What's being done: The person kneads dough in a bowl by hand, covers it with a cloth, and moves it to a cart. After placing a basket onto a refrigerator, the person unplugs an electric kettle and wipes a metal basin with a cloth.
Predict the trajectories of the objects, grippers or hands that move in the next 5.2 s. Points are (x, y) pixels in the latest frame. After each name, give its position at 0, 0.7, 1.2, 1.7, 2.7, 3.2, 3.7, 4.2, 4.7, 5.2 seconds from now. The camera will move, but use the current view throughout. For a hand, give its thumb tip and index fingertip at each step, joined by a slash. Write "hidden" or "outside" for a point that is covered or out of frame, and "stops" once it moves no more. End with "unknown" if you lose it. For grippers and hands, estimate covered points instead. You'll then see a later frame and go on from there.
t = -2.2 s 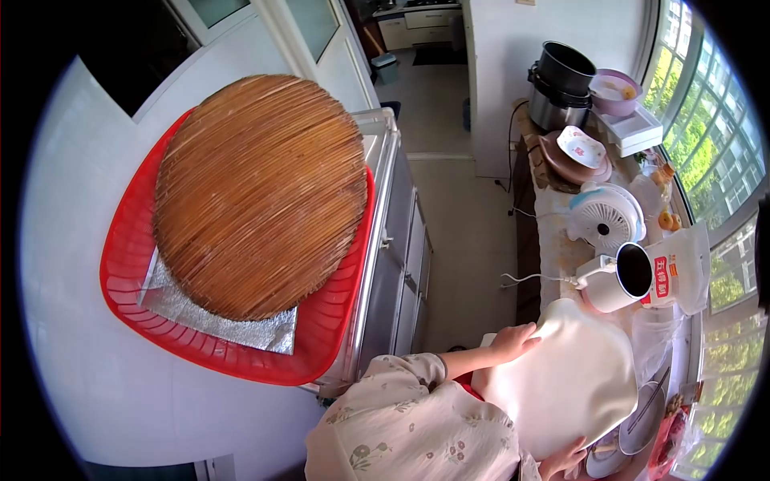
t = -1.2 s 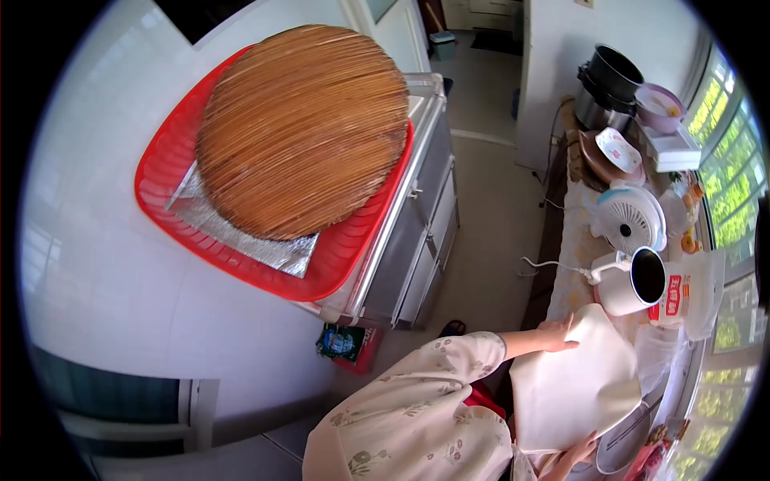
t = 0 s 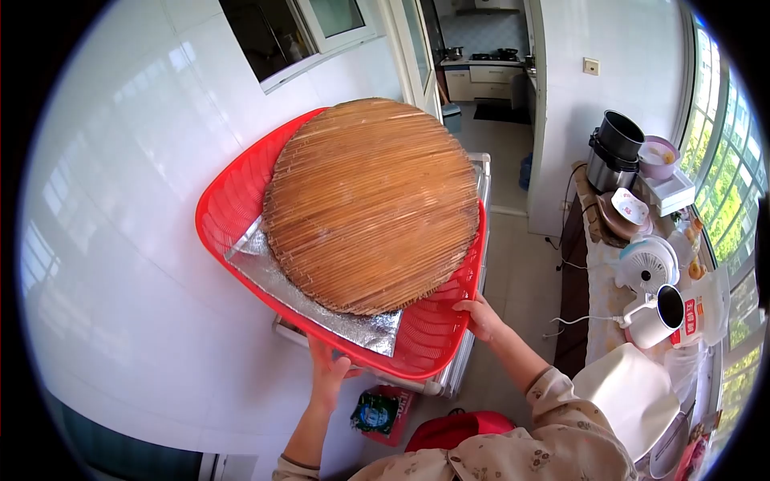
red plastic basket with round bamboo mat: (349, 238) (420, 249) (321, 321) (244, 322) hidden hidden hidden hidden hidden hidden
bowl covered with cream cloth: (628, 394) (628, 394) (628, 394) (628, 394) (628, 394) (628, 394) (628, 394) (628, 394) (653, 379) (629, 329)
left hand: (347, 358)/(313, 325) (381, 399)/(331, 366) (409, 447)/(351, 439) outside unknown
right hand: (454, 307)/(452, 284) (573, 309)/(573, 274) (516, 254)/(500, 214) (463, 216)/(428, 204) unknown

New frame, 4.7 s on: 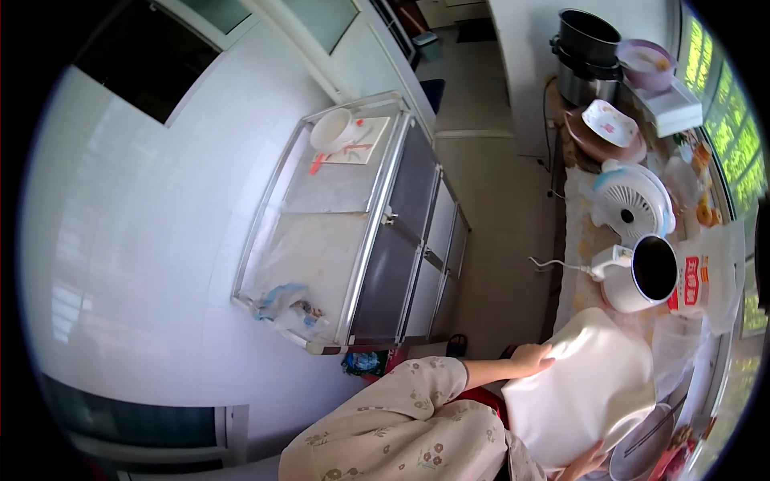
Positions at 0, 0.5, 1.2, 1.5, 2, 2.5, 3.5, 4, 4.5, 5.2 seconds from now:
bowl covered with cream cloth: (584, 387) (528, 329) (291, 225) (301, 230) (319, 225) stops
white power cord: (559, 263) (559, 263) (559, 263) (559, 263) (559, 263) (559, 263) (561, 275) (550, 272) (537, 262) (509, 221)
left hand: (553, 361)/(543, 355) (462, 313)/(446, 309) (253, 259)/(258, 261) (255, 266)/(262, 271) (302, 247)/(298, 220) (369, 244)/(374, 218) (603, 273)/(615, 256) (582, 264)/(595, 251) (579, 271)/(574, 268) (517, 175)/(517, 186)
right hand: (600, 440)/(606, 444) (601, 393)/(607, 386) (336, 187)/(345, 186) (330, 186)/(350, 191) (507, 311)/(505, 306) (565, 369)/(562, 362) (593, 333)/(593, 330) (601, 299)/(600, 295) (611, 248)/(612, 251) (618, 271)/(616, 275)

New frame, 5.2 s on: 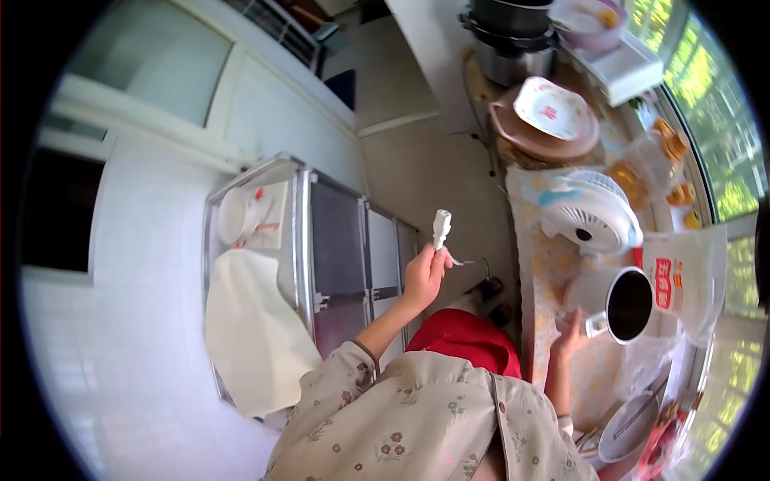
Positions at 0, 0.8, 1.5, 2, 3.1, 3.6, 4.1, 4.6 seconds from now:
white electric kettle: (611, 304) (558, 268) (426, 97) (361, 46) outside outside stops
white power cord: (450, 253) (230, 175) (246, 89) (241, 65) (294, 9) outside outside outside
left hand: (440, 249)/(443, 259) (119, 176)/(134, 166) (187, 59)/(200, 56) (207, 43)/(217, 46) outside outside outside outside
right hand: (576, 312)/(574, 314) (513, 335)/(516, 335) (405, 148)/(411, 141) (360, 52)/(365, 51) outside outside outside (333, 11)/(341, 12)

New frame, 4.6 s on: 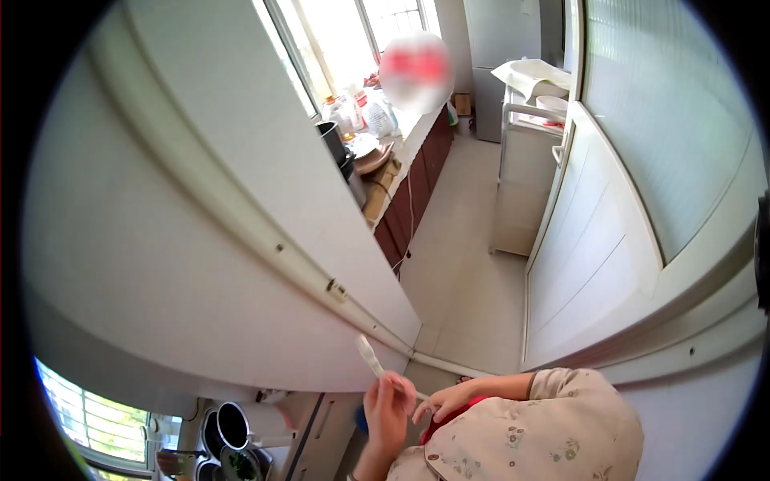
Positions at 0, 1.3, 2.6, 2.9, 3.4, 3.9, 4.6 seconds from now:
white power cord: (391, 379) (514, 44) (532, 67) (521, 79) (516, 97) (512, 104) (512, 104)
left hand: (379, 376)/(398, 379) (504, 126)/(508, 127) (524, 124)/(528, 129) (523, 122)/(529, 134) (517, 161)/(513, 170) (476, 195)/(474, 199) (448, 140)/(449, 144)
right hand: (436, 424)/(423, 423) (533, 56)/(527, 64) (532, 64)/(533, 66) (521, 78)/(522, 82) (524, 88)/(522, 81) (500, 89)/(499, 87) (444, 103)/(442, 105)

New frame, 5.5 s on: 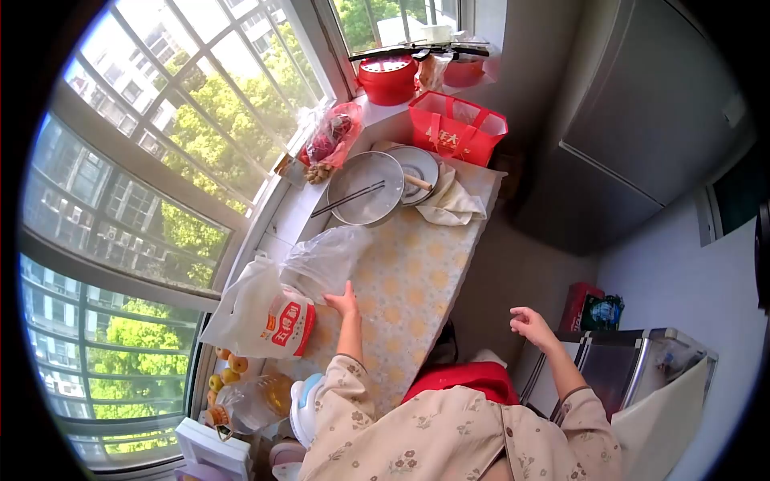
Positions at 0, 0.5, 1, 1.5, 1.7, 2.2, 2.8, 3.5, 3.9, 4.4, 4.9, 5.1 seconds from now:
clear plastic bag: (327, 260) (355, 281) (374, 276) (378, 283) (380, 289) (356, 298) (318, 311) stops
small off-white rag: (451, 202) (451, 202) (461, 189) (406, 151) (389, 157) (393, 166) (421, 183) (403, 246) (409, 228) stops
metal basin with chopsticks: (365, 189) (365, 189) (365, 189) (365, 189) (365, 189) (366, 197) (398, 225) (386, 298) (384, 329) (387, 325) (400, 353) (410, 367)
left hand: (348, 284)/(326, 290) (363, 312)/(368, 314) (382, 316)/(386, 318) (395, 327)/(394, 332) (399, 332)/(399, 338) (378, 338)/(368, 346) (369, 330)/(343, 345) (383, 333)/(378, 335) (381, 360)/(375, 361) (385, 362)/(381, 363) (407, 387)/(401, 388) (422, 399)/(416, 399)
right hand: (512, 324)/(511, 313) (451, 227)/(451, 196) (478, 182)/(466, 178) (411, 137)/(406, 134) (384, 149)/(391, 140) (386, 163)/(387, 160) (417, 178)/(413, 177) (402, 243)/(396, 240) (417, 227)/(409, 220) (422, 247)/(406, 240) (415, 266)/(393, 259) (405, 304)/(368, 298)

